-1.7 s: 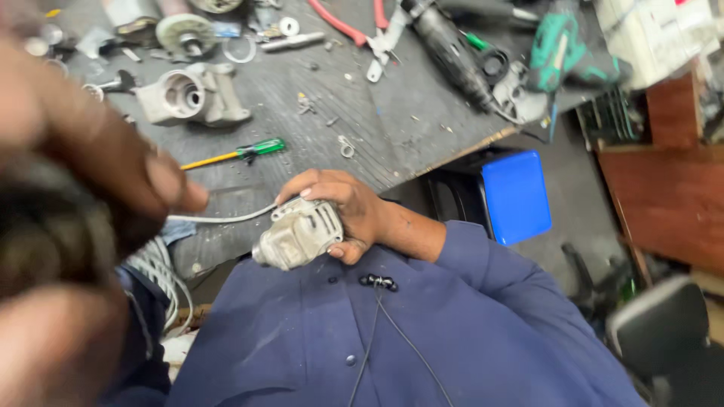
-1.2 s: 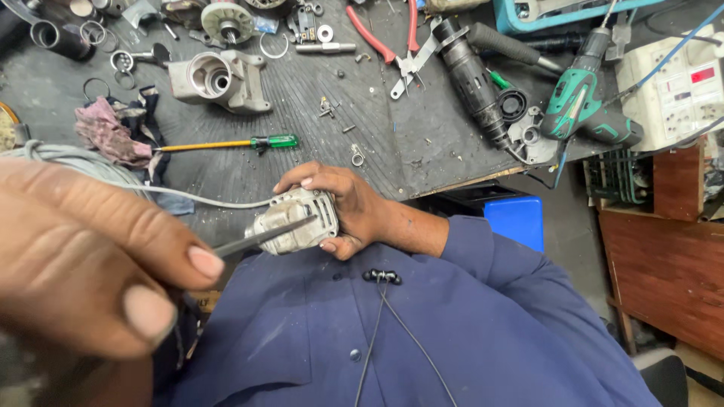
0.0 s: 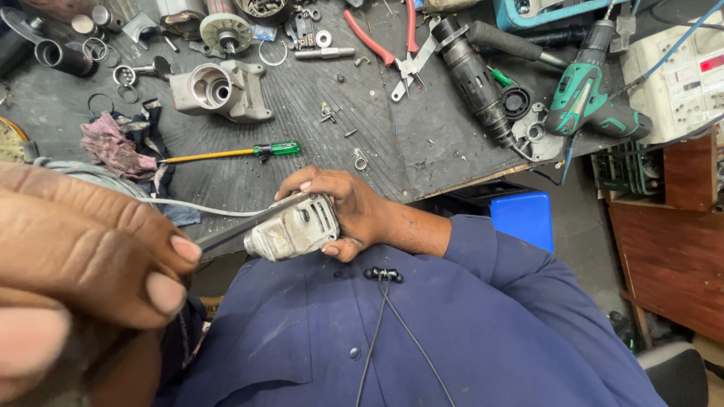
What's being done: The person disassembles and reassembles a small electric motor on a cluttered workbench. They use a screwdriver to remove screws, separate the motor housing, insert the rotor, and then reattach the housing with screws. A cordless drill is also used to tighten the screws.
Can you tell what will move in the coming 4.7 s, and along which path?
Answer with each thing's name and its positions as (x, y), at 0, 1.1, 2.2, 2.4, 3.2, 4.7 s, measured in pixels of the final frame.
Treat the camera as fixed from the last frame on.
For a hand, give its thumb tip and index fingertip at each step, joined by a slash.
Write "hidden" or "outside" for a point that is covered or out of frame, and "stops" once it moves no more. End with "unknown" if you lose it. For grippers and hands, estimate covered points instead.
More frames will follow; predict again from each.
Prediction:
angle grinder with silver gear head: (294, 227) (325, 199) (329, 200) (334, 205) (305, 226) (309, 239)
long screwdriver with wrapped dark red handle: (192, 249) (270, 76) (292, 92) (287, 125) (276, 214) (260, 219)
right hand: (323, 250)/(304, 189) (343, 216)/(299, 167) (353, 216)/(324, 162) (345, 221)/(325, 140) (325, 231)/(301, 188) (328, 239)/(300, 199)

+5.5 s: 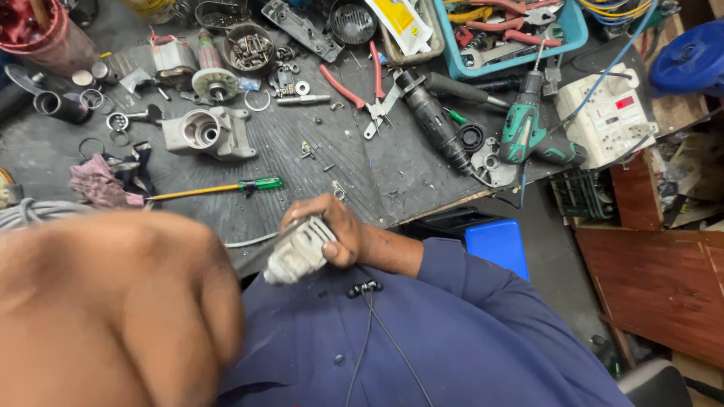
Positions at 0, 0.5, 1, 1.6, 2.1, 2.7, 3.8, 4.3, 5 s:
angle grinder with silver gear head: (300, 250) (299, 247) (294, 246) (341, 271) (345, 211) (362, 218) (364, 202) (352, 202) (347, 208)
long screwdriver with wrapped dark red handle: (251, 258) (270, 228) (234, 222) (214, 218) stops
small metal screw: hidden hidden hidden hidden hidden (289, 157) (330, 213) (322, 224) (321, 224)
left hand: (221, 342)/(200, 365) (245, 304)/(249, 331) (146, 330)/(169, 323) (279, 188)/(273, 172) (318, 150)/(314, 137) (302, 149)/(300, 141) (322, 221)/(319, 204) (316, 227)/(313, 205) (319, 237)/(315, 214)
right hand: (317, 252)/(291, 214) (319, 251)/(294, 214) (315, 248)/(291, 211) (366, 289)/(334, 237) (360, 246)/(368, 181) (341, 239)/(379, 191) (338, 233)/(372, 183) (331, 235)/(363, 180) (337, 250)/(359, 180)

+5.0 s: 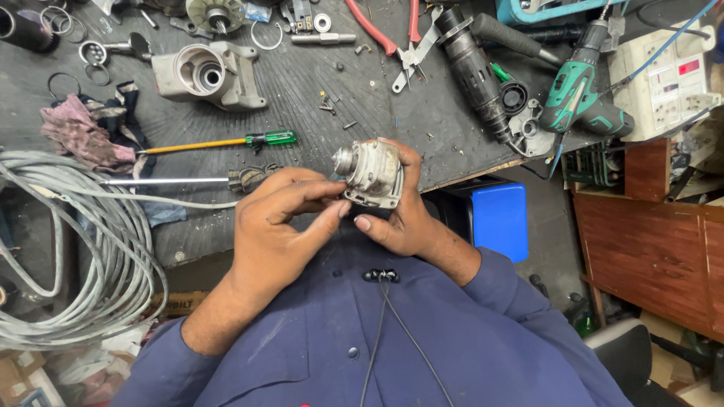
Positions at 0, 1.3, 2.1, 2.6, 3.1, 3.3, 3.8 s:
angle grinder with silver gear head: (371, 173) (366, 237) (362, 201) (355, 207) (377, 203) (372, 197) (365, 192)
long screwdriver with wrapped dark red handle: (230, 180) (230, 180) (230, 180) (230, 180) (230, 180) (223, 191) (194, 238)
small metal screw: (326, 109) (326, 109) (298, 210) (341, 237) hidden hidden hidden
left hand: (343, 208)/(340, 182) (308, 144)/(313, 124) (300, 201)/(284, 188) (332, 256)/(335, 239) (257, 176)/(241, 143) (274, 206)/(282, 164) (214, 229)/(193, 208)
right hand: (357, 220)/(386, 142) (353, 279)/(365, 204) (329, 233)/(362, 170) (324, 247)/(357, 173) (349, 237)/(376, 170) (346, 232)/(372, 162) (338, 237)/(363, 156)

